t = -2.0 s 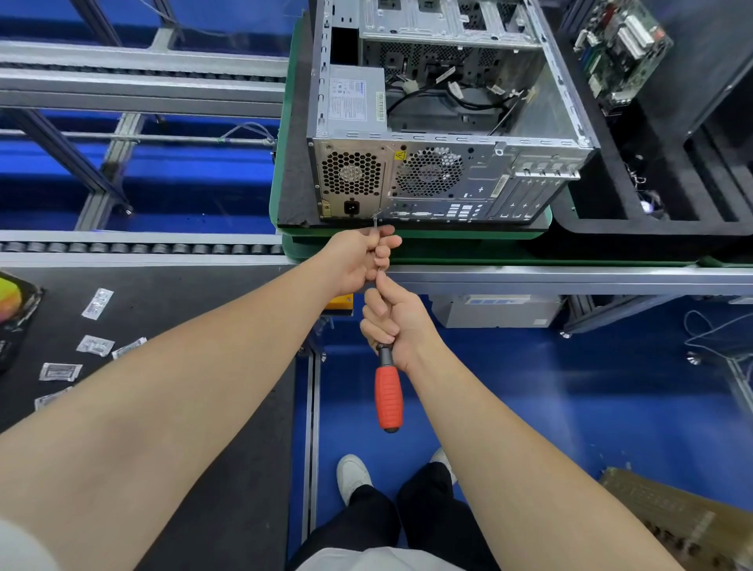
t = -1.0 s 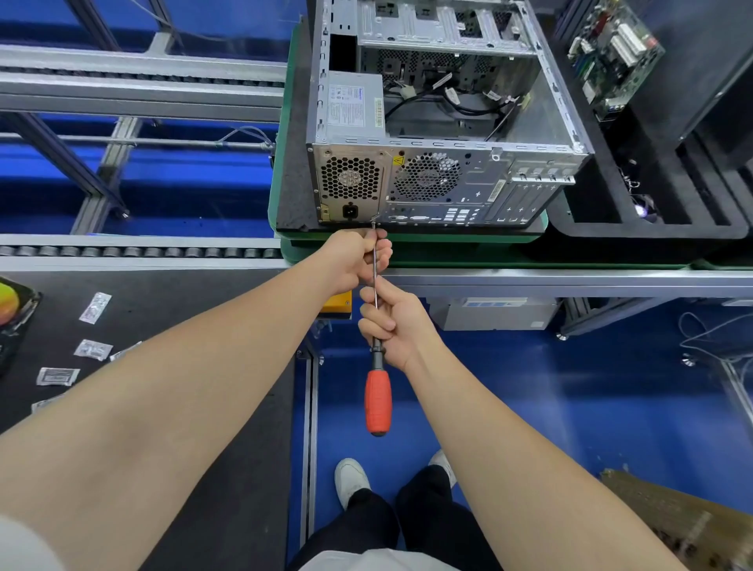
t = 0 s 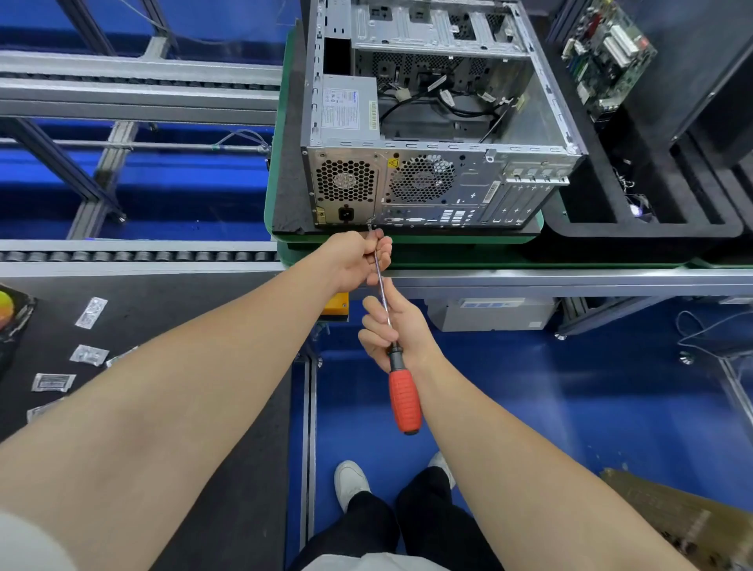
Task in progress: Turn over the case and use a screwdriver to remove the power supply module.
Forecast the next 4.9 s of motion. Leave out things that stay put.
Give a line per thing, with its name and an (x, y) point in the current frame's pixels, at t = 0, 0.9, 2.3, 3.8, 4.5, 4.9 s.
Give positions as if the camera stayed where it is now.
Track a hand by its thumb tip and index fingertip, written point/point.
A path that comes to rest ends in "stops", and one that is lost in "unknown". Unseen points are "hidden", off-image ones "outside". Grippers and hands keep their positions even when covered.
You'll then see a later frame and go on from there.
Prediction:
red-handled screwdriver: (394, 351) (373, 355) (383, 351) (388, 347) (378, 355) (387, 348)
left hand: (371, 245)/(383, 239) (374, 240)/(383, 240) (371, 263)/(377, 241) (372, 241)/(384, 243) (370, 246)/(382, 239) (378, 238)/(387, 241)
right hand: (380, 281)/(366, 299) (362, 283)/(354, 293) (377, 290)/(365, 305) (379, 294)/(367, 297) (372, 289)/(360, 290) (377, 294)/(368, 292)

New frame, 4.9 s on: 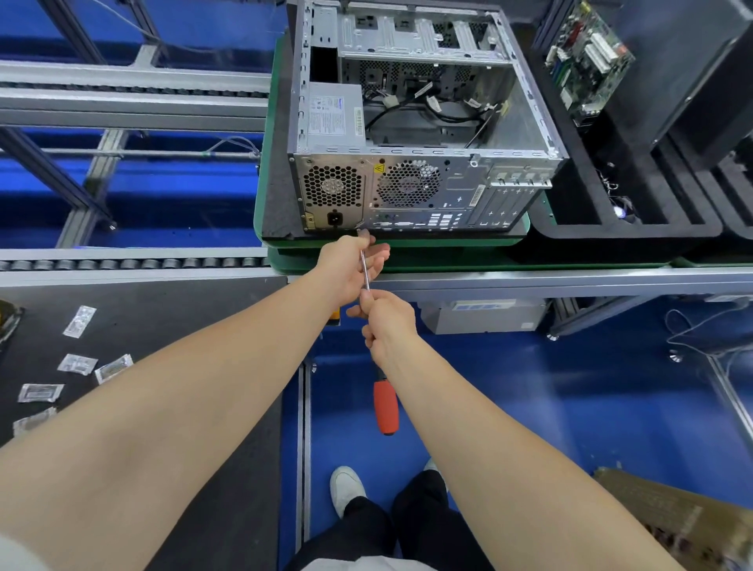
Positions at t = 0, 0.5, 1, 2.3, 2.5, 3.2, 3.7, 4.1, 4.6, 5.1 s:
red-handled screwdriver: (378, 351) (381, 354) (367, 356) (378, 361) (382, 362) (433, 333) (571, 276) (614, 238) (652, 192) (660, 195)
left hand: (367, 242)/(376, 245) (363, 248)/(371, 240) (362, 243)/(368, 245) (361, 233)/(373, 239) (364, 234)/(375, 236) (448, 259)/(451, 267) (593, 210)/(598, 223) (586, 190)/(588, 199) (633, 188)/(623, 189) (635, 193)/(631, 192)
right hand: (367, 298)/(358, 296) (364, 289)/(354, 294) (350, 298)/(351, 302) (367, 306)/(356, 307) (370, 308)/(359, 307) (460, 280)/(447, 282) (608, 227)/(584, 227) (632, 199)/(625, 194) (677, 192)/(658, 184) (663, 199)/(674, 203)

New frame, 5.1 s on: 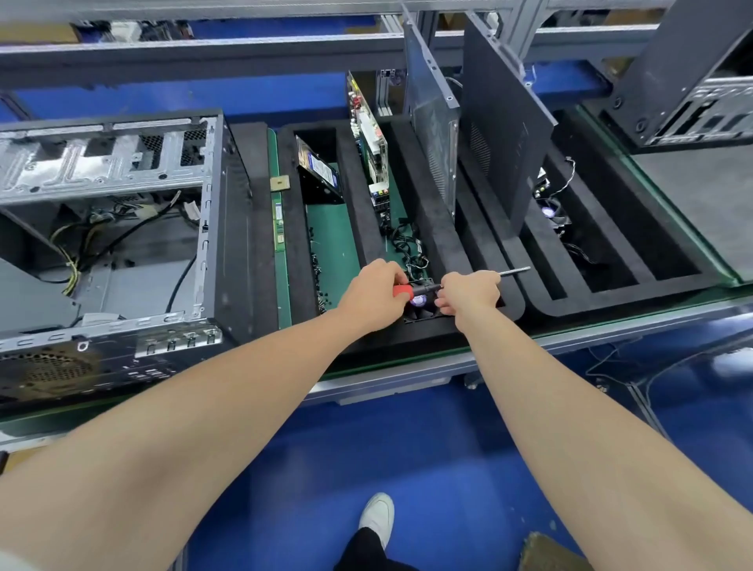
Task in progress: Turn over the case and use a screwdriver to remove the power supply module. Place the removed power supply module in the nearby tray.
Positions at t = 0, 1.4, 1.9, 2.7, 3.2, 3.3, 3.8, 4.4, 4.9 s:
red-handled screwdriver: (435, 287) (399, 292) stops
gray metal power supply module: (26, 308) (2, 317) (39, 309) (23, 312) (29, 307) (29, 308) (26, 304) (40, 298) (40, 297)
left hand: (406, 289)/(406, 287) outside outside outside outside outside outside outside outside
right hand: (452, 284)/(473, 282) outside outside/(37, 245) outside outside outside/(12, 256) outside/(9, 245) outside/(34, 247) outside/(40, 235)

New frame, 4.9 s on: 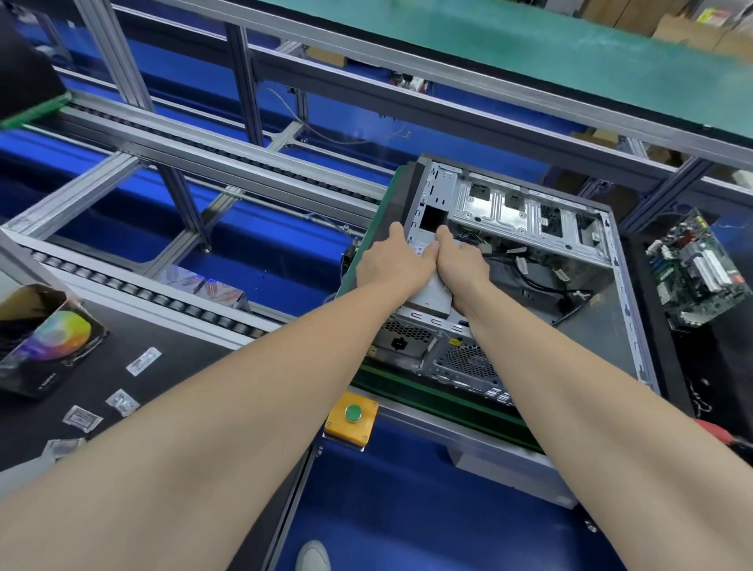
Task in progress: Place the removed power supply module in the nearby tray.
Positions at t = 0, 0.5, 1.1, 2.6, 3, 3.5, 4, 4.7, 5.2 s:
gray metal power supply module: (426, 292) (426, 291) (425, 278) (433, 266) (432, 264) (452, 267) (502, 280) (483, 279) (567, 295)
left hand: (434, 241)/(395, 231) (438, 237)/(396, 228) (426, 249)/(394, 238) (427, 239)/(394, 229) (427, 236)/(396, 234) (445, 237)/(406, 221) (466, 258)/(462, 264) (426, 259)/(449, 250) (498, 270)/(488, 290)
right hand: (443, 224)/(448, 249) (447, 224)/(443, 254) (445, 229)/(420, 250) (437, 311)/(455, 221) (432, 307)/(438, 224) (458, 313)/(459, 234) (501, 301)/(495, 245) (485, 294)/(513, 247) (596, 321)/(581, 237)

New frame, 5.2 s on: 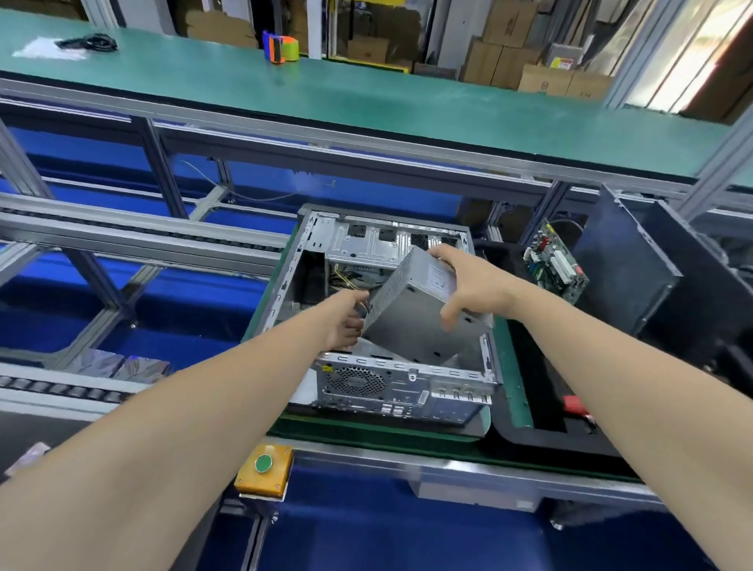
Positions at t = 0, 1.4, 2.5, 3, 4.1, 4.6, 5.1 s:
red-handled screwdriver: (579, 406) (579, 406) (579, 406) (579, 406) (579, 406) (637, 412) (628, 406)
gray metal power supply module: (420, 310) (519, 269) (523, 316) (505, 318) (515, 321) (518, 315) (518, 315)
left hand: (370, 298)/(367, 317) (546, 197)/(545, 202) (527, 271)/(536, 262) (501, 276)/(515, 277) (533, 290)/(541, 297) (599, 411)/(581, 403) (595, 408)/(586, 400)
right hand: (441, 327)/(424, 259) (538, 295)/(560, 218) (506, 290)/(551, 272) (489, 302)/(526, 295) (543, 318)/(535, 313) (603, 387)/(612, 402) (588, 395)/(588, 401)

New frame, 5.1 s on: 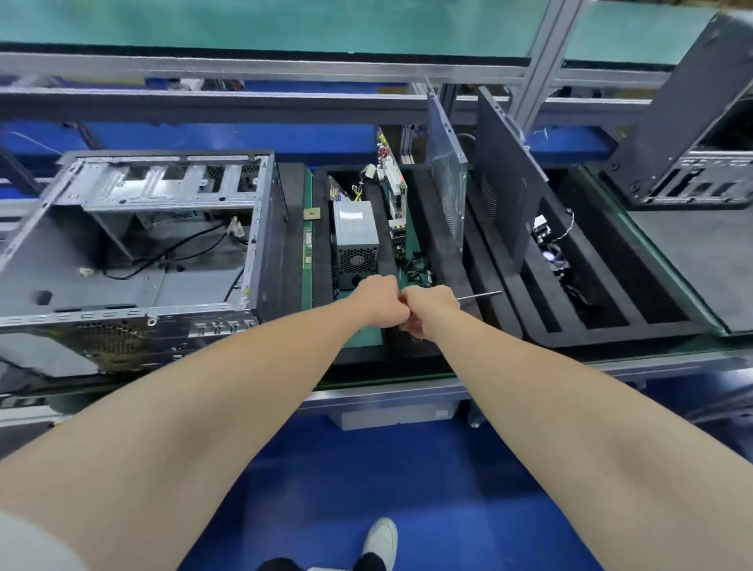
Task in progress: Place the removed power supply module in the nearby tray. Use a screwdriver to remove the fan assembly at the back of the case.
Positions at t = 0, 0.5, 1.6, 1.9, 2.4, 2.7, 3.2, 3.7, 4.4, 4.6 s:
red-handled screwdriver: (429, 305) (300, 303) (70, 474) (51, 522) outside (12, 568) (20, 567) (2, 566) (55, 540) (5, 548)
left hand: (398, 313)/(391, 307) (283, 295)/(295, 299) (146, 324)/(111, 265) (126, 324)/(109, 288) (123, 327)/(112, 306) (127, 318)/(134, 296) (141, 318)/(142, 297) (143, 315)/(142, 296) (131, 319)/(142, 299) (130, 316)/(143, 301)
right hand: (403, 302)/(406, 308) (313, 287)/(307, 287) (98, 380)/(83, 443) (94, 417)/(67, 488) (84, 451)/(42, 531) (92, 447)/(47, 526) (94, 448)/(49, 535) (74, 446)/(36, 510) (96, 441)/(71, 461) (69, 446)/(33, 456)

